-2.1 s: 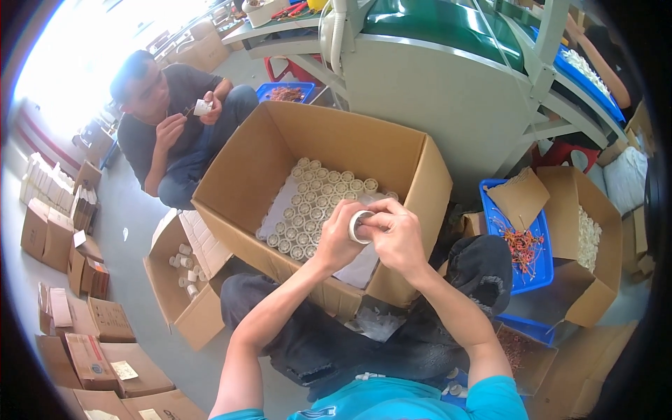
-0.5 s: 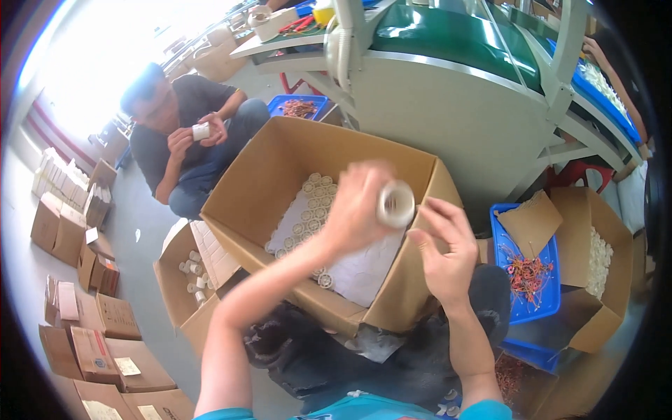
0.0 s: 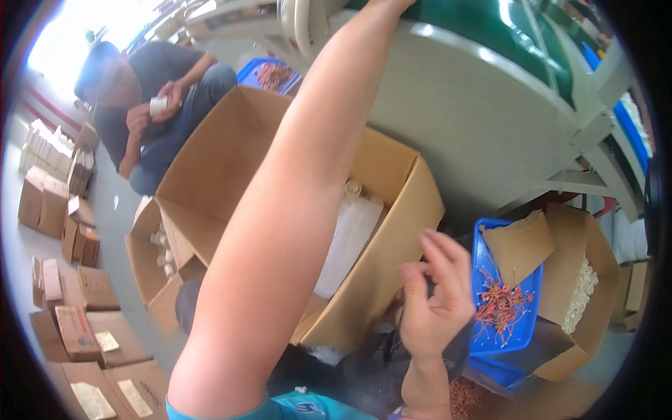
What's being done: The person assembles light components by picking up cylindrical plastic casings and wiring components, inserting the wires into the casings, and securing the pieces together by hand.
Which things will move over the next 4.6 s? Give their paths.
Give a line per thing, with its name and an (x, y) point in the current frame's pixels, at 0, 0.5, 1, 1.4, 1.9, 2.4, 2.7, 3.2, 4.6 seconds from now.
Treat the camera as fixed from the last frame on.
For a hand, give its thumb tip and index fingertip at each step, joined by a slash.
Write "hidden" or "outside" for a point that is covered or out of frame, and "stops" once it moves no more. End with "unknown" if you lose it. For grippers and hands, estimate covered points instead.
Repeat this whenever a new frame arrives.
white cylindrical plastic casing: hidden hidden hidden (363, 198) (332, 269) (305, 248) (301, 258) (306, 249) (325, 270)
red and yellow wiring component: hidden hidden hidden hidden hidden (347, 255) (341, 253) (323, 265) hidden
left hand: outside (357, 207)/(362, 189) (344, 211)/(351, 198) (353, 198)/(356, 197) (328, 294)/(350, 262) (317, 276)/(317, 240) (308, 290)/(316, 257) (318, 255)/(303, 232) (334, 278)/(329, 254)
right hand: (418, 264)/(432, 238) (445, 269)/(460, 243) (405, 251)/(415, 225) (511, 260)/(514, 254) (526, 273)/(529, 275) (354, 261)/(356, 257) (345, 261)/(343, 249) (351, 273)/(344, 264) (324, 280)/(321, 266)

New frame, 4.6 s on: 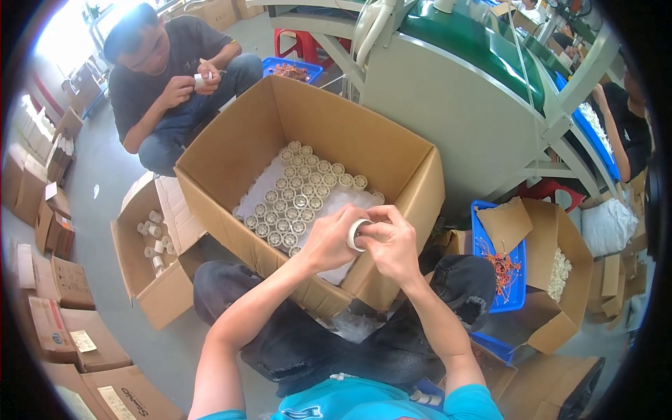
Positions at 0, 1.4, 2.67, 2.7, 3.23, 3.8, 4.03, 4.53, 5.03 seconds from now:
left hand: (364, 242)/(365, 217) (366, 245)/(363, 218) (353, 142)/(355, 105) (325, 180)/(322, 145) (256, 374)/(257, 371) (236, 351)/(245, 338) (234, 355)/(256, 337) unknown
right hand: (361, 241)/(359, 228) (363, 237)/(355, 227) (354, 225)/(347, 216) (351, 226)/(345, 218) (443, 355)/(446, 350) (411, 383)/(403, 381) (445, 370)/(446, 365) (98, 221)/(110, 220) (155, 252)/(134, 215)

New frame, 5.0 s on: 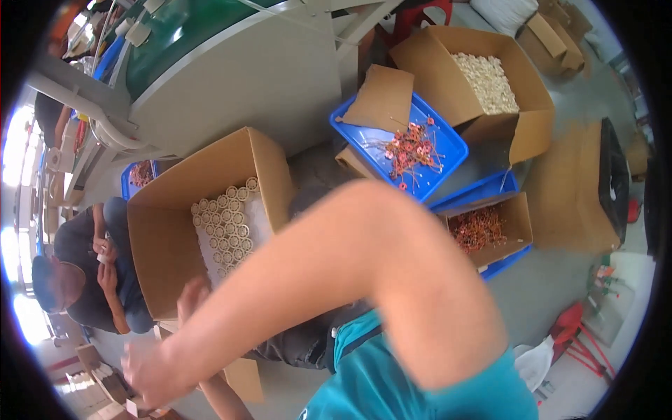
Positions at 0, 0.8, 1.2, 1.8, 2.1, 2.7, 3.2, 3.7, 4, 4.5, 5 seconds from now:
white cylindrical plastic casing: hidden hidden (242, 220) (257, 261) (289, 305) (282, 351) (270, 323) (274, 322) (280, 316) (279, 319) (282, 312)
red and yellow wiring component: hidden hidden hidden hidden (317, 244) (296, 304) (260, 327) (269, 328) hidden hidden hidden
left hand: (177, 286)/(176, 265) (254, 232)/(251, 221) (257, 223)/(250, 215) (279, 263)/(267, 241) (315, 295)/(285, 284) (309, 365)/(295, 337) (291, 309)/(262, 310) (295, 311)/(264, 309) (291, 306)/(265, 302) (294, 305)/(267, 302) (293, 301)/(273, 294)
right hand: (180, 382)/(157, 376) (445, 127)/(448, 122) (451, 132)/(450, 124) (465, 99)/(463, 90) (335, 235)/(322, 224) (301, 297)/(288, 289) (279, 313)/(263, 319) (282, 319)/(265, 321) (285, 322)/(269, 318) (286, 324)/(274, 320) (282, 314)/(271, 312)

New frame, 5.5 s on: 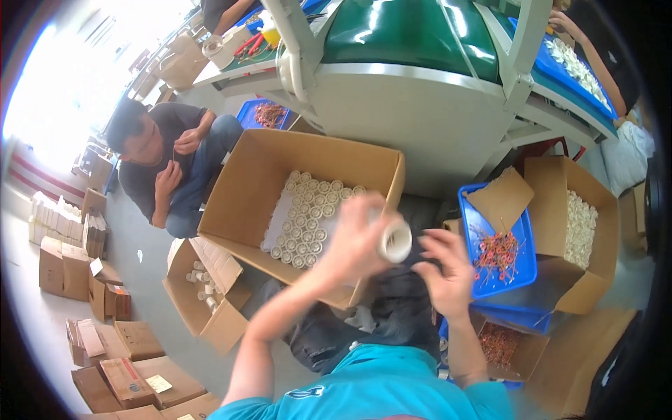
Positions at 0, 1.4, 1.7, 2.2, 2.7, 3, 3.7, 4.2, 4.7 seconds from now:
white cylindrical plastic casing: hidden hidden (365, 203) (332, 301) (348, 323) (314, 295) (356, 314) (359, 318) (358, 319)
red and yellow wiring component: hidden (540, 270) (515, 244) (380, 274) (378, 302) (385, 294) (380, 323) (369, 317) hidden
left hand: (394, 250)/(397, 220) (365, 202)/(363, 195) (368, 215)/(360, 198) (358, 312)/(341, 289) (365, 340)/(359, 314) (307, 301)/(321, 278) (363, 327)/(359, 297) (366, 326)/(365, 303) (372, 324)/(368, 306)
right hand: (417, 264)/(421, 243) (549, 277)/(553, 267) (519, 253)/(523, 241) (393, 279)/(385, 267) (386, 306)/(381, 300) (399, 296)/(396, 287) (394, 324)/(390, 312) (372, 323)/(370, 312) (359, 327)/(354, 317)

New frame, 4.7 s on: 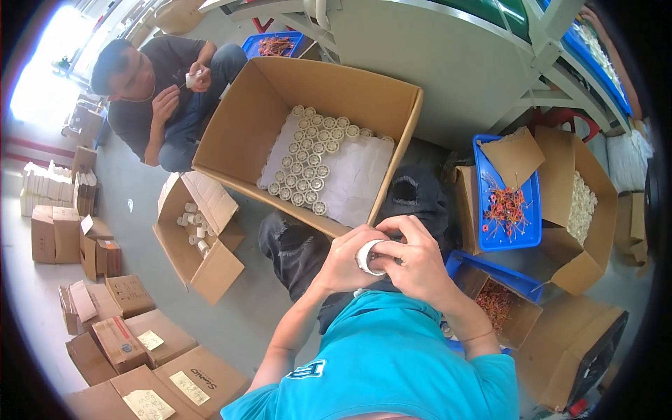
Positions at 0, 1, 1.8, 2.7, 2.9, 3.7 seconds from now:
white cylindrical plastic casing: (371, 257) (374, 253) (392, 164) hidden hidden outside
white cylindrical plastic casing: (352, 131) (352, 131) (352, 131) (352, 131) (352, 131) (364, 141)
red and yellow wiring component: hidden hidden hidden hidden (517, 206) (548, 213)
left hand: (387, 263)/(386, 240) (391, 256)/(388, 237) (413, 173)/(411, 130) (387, 56)/(378, 42) (340, 136)/(337, 122) (361, 152)/(357, 134)
right hand: (377, 264)/(372, 251) (381, 256)/(378, 247) (447, 208)/(453, 186) (524, 221)/(528, 219) (520, 214)/(522, 213) (554, 204)/(554, 200)

